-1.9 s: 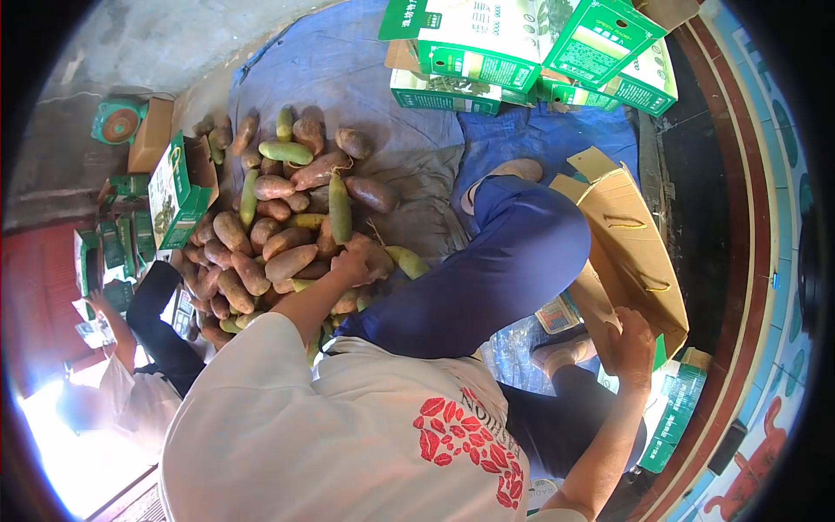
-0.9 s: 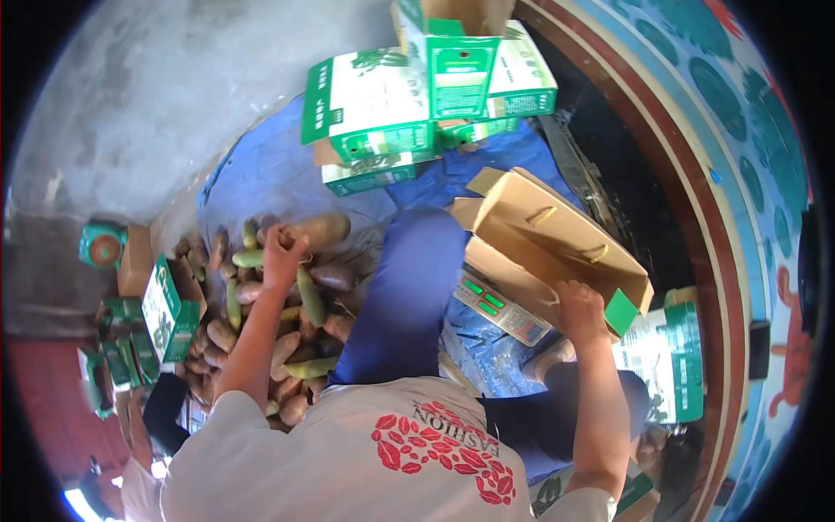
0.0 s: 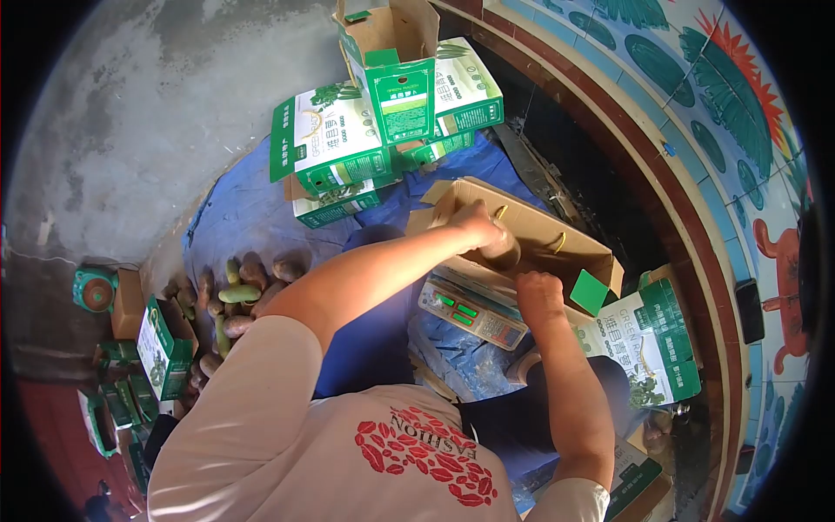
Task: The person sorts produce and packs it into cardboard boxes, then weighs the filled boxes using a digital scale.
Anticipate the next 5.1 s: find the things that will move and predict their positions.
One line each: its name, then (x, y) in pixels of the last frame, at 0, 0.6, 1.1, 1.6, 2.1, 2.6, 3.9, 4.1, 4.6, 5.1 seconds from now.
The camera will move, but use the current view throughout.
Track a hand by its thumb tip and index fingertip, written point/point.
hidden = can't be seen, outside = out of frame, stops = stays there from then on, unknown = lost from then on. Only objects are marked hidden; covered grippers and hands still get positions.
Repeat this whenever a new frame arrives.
open cardboard box with yellow handles: (519, 248) (522, 244) (517, 251) (507, 252) (504, 252) (503, 251) (501, 242) (498, 242) (499, 243) (503, 246)
tan-brown radish: (498, 245) (506, 268) hidden hidden hidden hidden hidden hidden hidden hidden
short green radish: (293, 372) (293, 372) (293, 372) (293, 372) (293, 372) (293, 372) (293, 372) (293, 372) (278, 310) (264, 200)
left hand: (505, 236)/(484, 221) (510, 275)/(498, 260) (518, 222)/(511, 225) (416, 184)/(417, 181) (321, 235)/(319, 230) (333, 304)/(332, 302) (345, 380)/(349, 373) (351, 381)/(350, 379) (338, 365)/(337, 358) (287, 216)/(270, 201)
right hand: (528, 289)/(526, 289) (528, 291)/(526, 292) (527, 293)/(526, 294) (506, 299)/(515, 289) (502, 297)/(509, 285) (499, 292)/(506, 286) (503, 293)/(505, 285) (500, 293)/(503, 285) (500, 297)/(503, 281) (505, 298)/(510, 282)

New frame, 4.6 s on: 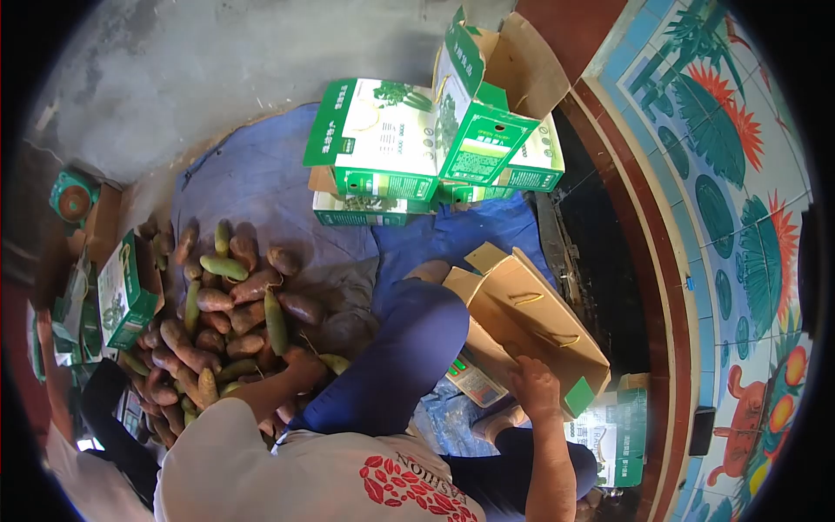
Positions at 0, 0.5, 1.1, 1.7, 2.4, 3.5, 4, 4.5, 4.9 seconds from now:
open cardboard box with yellow handles: (528, 326) (532, 332) (548, 343) (547, 344) (547, 344) (533, 330) (526, 323) stops
short green radish: (307, 327) (348, 228) (523, 310) (503, 317) hidden hidden hidden hidden hidden
left hand: (316, 380)/(316, 372) (346, 243)/(330, 216) (538, 325)/(549, 301) (512, 337)/(518, 317) (511, 341)/(515, 328) (336, 290)/(336, 285) (298, 367)/(297, 359) (297, 384)/(282, 359) (292, 385)/(279, 361)
right hand: (512, 376)/(520, 363) (517, 379)/(527, 366) (524, 383)/(536, 376) (520, 383)/(532, 374) stops

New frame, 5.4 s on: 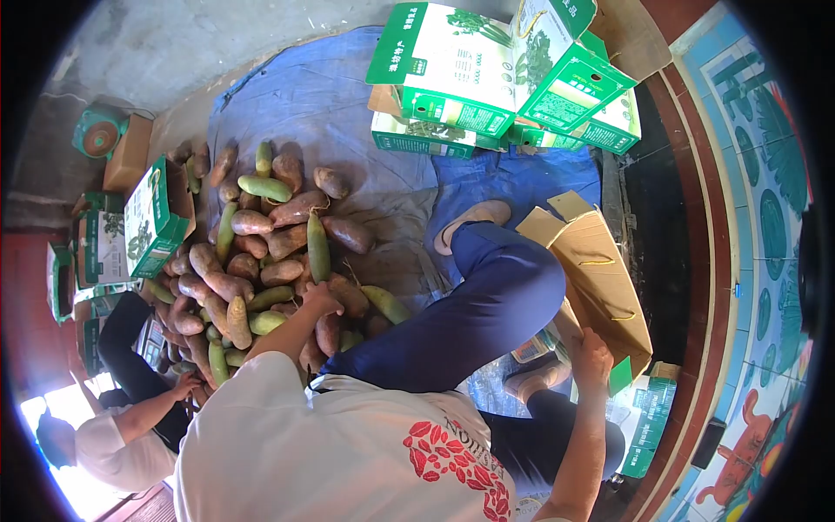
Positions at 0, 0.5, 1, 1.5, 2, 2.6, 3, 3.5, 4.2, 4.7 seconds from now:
open cardboard box with yellow handles: (594, 287) (590, 289) (593, 291) (596, 301) (599, 309) (599, 307) (600, 299) (593, 293) stops
reddish-brown radish: hidden (350, 301) (381, 262) (381, 242) (577, 211) (574, 291) (580, 297) (580, 286) stops
left hand: (339, 314)/(322, 284) (358, 289)/(347, 252) (381, 274)/(377, 237) (387, 257)/(373, 219) (582, 255)/(598, 185) (578, 316)/(591, 274) (578, 307)/(581, 296) (457, 191)/(454, 169) (287, 336)/(288, 315) (283, 302)/(277, 285)

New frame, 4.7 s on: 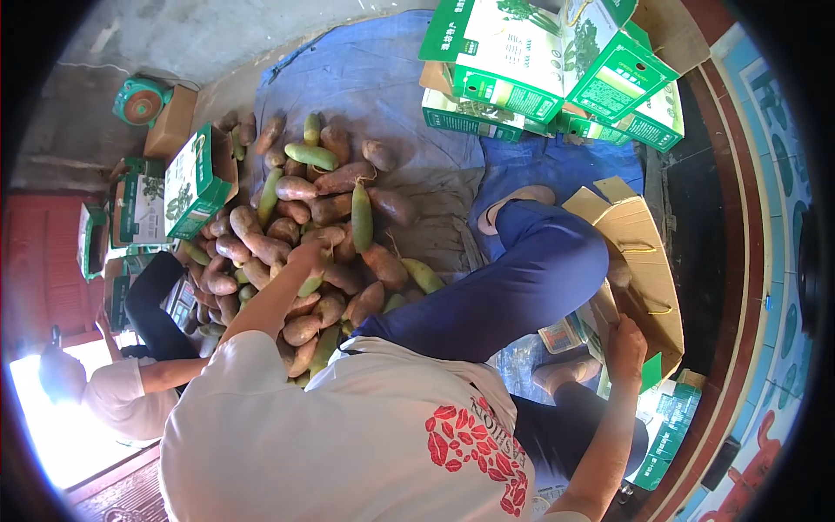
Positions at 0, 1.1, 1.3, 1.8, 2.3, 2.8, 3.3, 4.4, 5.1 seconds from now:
open cardboard box with yellow handles: (629, 281) (643, 313) (642, 306) (634, 293) (631, 280) (633, 275) (637, 276) (647, 323) (648, 330)
yellow-green radish: (311, 281) (623, 261) (617, 261) (606, 260) stops
green radish with thin root: (423, 275) (423, 275) (423, 275) (423, 275) (423, 275) (423, 275) (423, 275) (668, 179) (646, 336)
left hand: (321, 266)/(317, 249) (636, 274)/(655, 260) (646, 280)/(666, 262) (454, 152)/(452, 134) (353, 263)/(349, 238) (397, 253)/(402, 245) (399, 266)/(395, 265) (646, 109)/(641, 130) (674, 328)/(668, 331)
right hand: (615, 325)/(618, 321) (618, 341)/(628, 341) (616, 342)/(627, 341) (618, 338)/(624, 334) (617, 334)/(625, 324) (613, 334)/(621, 322) (611, 333)/(619, 322) (667, 357)/(667, 359) (678, 366)/(676, 369)

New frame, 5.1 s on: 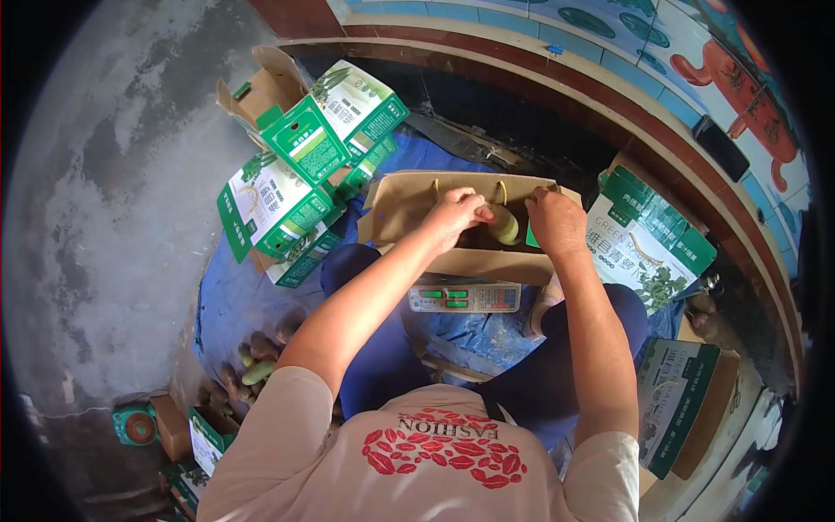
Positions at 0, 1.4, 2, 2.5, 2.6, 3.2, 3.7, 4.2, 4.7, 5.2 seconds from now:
open cardboard box with yellow handles: (470, 227) (442, 213) (443, 210) (443, 218) (445, 216) (461, 225) (473, 224) (470, 226) (460, 227) (449, 229)
green radish with thin root: (501, 223) (485, 229) stops
plump pinkish-brown radish: hidden (396, 342) (408, 347) (380, 358) (367, 354) (307, 217) (485, 221) (505, 234) hidden hidden
left hand: (482, 196)/(485, 203) (383, 356)/(378, 335) (396, 357)/(393, 342) (392, 362)/(382, 366) (374, 357)/(368, 366) (302, 237)/(297, 233) (480, 237)/(460, 208) (447, 236)/(445, 222) (389, 202)/(389, 201) (383, 206)/(378, 197)
right hand: (529, 201)/(539, 203) (476, 259)/(477, 247) (476, 260)/(474, 250) (470, 257)/(470, 244) (472, 252)/(473, 242) (508, 229)/(520, 227) (532, 217)/(545, 217) (525, 217)/(538, 216) (516, 221)/(527, 217) (503, 219)/(513, 213)

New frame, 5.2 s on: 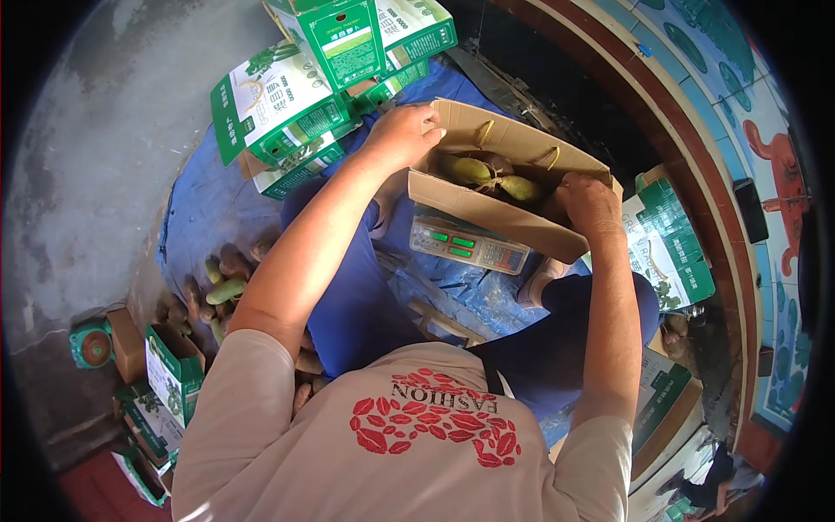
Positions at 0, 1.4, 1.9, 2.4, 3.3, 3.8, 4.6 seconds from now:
open cardboard box with yellow handles: (506, 180) (483, 171) (488, 166) (500, 180) (531, 185) (521, 183) (525, 180)
small brown radish: hidden hidden (317, 368) (286, 304) (460, 173) (456, 172) (478, 162)
left hand: (440, 132)/(433, 120) (304, 347)/(292, 334) (307, 383)/(301, 371) (285, 320)/(269, 309) (457, 157)/(462, 139) (459, 171)/(448, 153) (464, 160)/(473, 147)
right hand: (562, 189)/(570, 186) (517, 215)/(519, 201) (515, 217)/(516, 202) (527, 211)/(530, 199) (564, 202)/(571, 195) (551, 202)/(555, 188) (559, 199)/(563, 185)

